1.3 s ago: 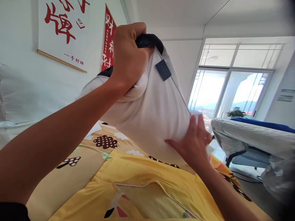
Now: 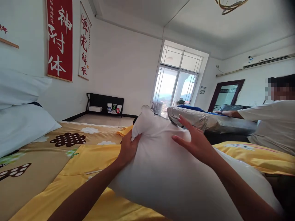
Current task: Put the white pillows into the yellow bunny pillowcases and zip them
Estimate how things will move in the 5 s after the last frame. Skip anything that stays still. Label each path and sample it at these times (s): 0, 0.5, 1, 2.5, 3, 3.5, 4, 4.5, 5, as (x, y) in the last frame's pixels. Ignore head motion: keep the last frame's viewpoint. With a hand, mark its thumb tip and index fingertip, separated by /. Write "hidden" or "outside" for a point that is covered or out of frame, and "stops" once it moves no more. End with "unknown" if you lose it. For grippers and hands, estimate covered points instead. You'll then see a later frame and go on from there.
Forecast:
white pillow: (184, 175) (202, 180) (211, 185) (196, 174) (194, 170) (194, 169) (175, 161) (157, 162) (152, 168)
yellow bunny pillowcase: (92, 184) (92, 184) (92, 184) (92, 184) (92, 184) (92, 184) (92, 184) (91, 190) (85, 201)
left hand: (143, 135)/(144, 132) (136, 168)/(134, 155) (138, 155)/(137, 149) unknown
right hand: (173, 137)/(176, 118) (157, 130)/(167, 134) (173, 167)/(166, 165) (152, 157)/(149, 162) (138, 171)/(143, 157) (143, 160)/(141, 157) (151, 152)/(147, 150) (134, 147)/(130, 145) (125, 160)/(120, 158)

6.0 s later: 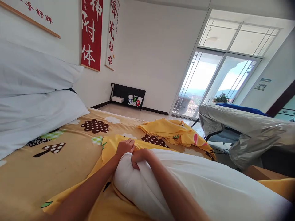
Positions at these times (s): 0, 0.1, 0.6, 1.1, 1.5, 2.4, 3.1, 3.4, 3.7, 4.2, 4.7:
white pillow: (196, 187) (204, 190) outside (224, 203) (215, 178) outside (251, 218) (247, 220) outside outside (197, 202)
yellow bunny pillowcase: (106, 184) (105, 185) (100, 198) (126, 203) (134, 208) (127, 220) outside outside outside (109, 214) (102, 195)
left hand: (131, 146)/(132, 146) (126, 147)/(127, 148) (126, 161)/(126, 164) (121, 180)/(122, 178) (129, 194)/(124, 189) (147, 195)/(135, 206) outside (176, 218)/outside (172, 214)/(151, 214) (140, 181)/(134, 190) (130, 144)/(132, 137)
right hand: (135, 170)/(133, 167) (138, 168)/(134, 164) outside/(124, 205) (156, 170)/(144, 162) (152, 147)/(142, 139) (141, 213)/(136, 196) (180, 180)/(161, 167) (180, 202)/(169, 206) outside (171, 172)/(165, 161) (172, 160)/(178, 160)

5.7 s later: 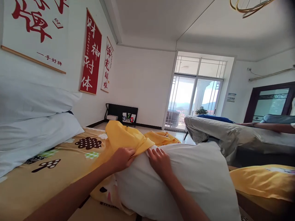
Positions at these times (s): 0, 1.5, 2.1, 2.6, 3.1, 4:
white pillow: (177, 181) (165, 164) (161, 160) (158, 158) (157, 163) (157, 164)
yellow bunny pillowcase: (118, 150) (125, 155) (124, 154) (119, 155) (117, 157) (116, 154)
left hand: (136, 154)/(131, 159) (90, 138)/(94, 131) (101, 136)/(103, 131) (93, 148)/(97, 150) (104, 133)/(103, 135) (96, 136)/(101, 137)
right hand: (153, 151)/(149, 150) (144, 128)/(151, 136) (142, 137)/(149, 143) (142, 135)/(144, 140) (142, 137)/(145, 143) (140, 133)/(142, 139)

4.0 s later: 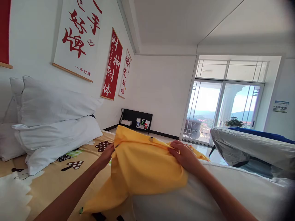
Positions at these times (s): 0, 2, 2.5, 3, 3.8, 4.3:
white pillow: (196, 193) (189, 198) (200, 212) (196, 204) (195, 204) (192, 206)
yellow bunny pillowcase: (141, 169) (135, 170) (139, 172) (138, 172) (143, 174) (142, 181)
left hand: (120, 145)/(123, 145) (117, 161)/(119, 163) (111, 145)/(116, 151) (126, 148)/(124, 149) (124, 136)/(122, 142) (125, 158)/(123, 153)
right hand: (168, 147)/(170, 154) (123, 138)/(126, 140) (130, 174)/(129, 164) (135, 166)/(130, 165) (137, 197)/(135, 203) (137, 136)/(133, 142)

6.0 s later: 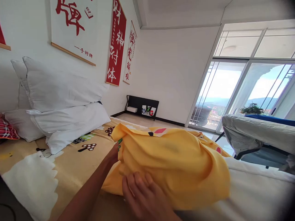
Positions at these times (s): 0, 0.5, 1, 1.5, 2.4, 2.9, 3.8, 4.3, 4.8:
white pillow: (226, 193) (219, 184) (217, 186) (218, 189) outside outside (211, 190) (215, 194) (217, 200)
yellow bunny pillowcase: (168, 166) (161, 162) (159, 161) (165, 161) (178, 149) (169, 149) (129, 180) (133, 182) (128, 183)
right hand: (133, 191)/(127, 175) (123, 180)/(123, 181) (129, 192)/(131, 192) (131, 190)/(133, 194) (233, 131)/(243, 144) (253, 129)/(248, 139) (211, 202)/(189, 180) (194, 195)/(178, 178) (178, 188)/(167, 175)

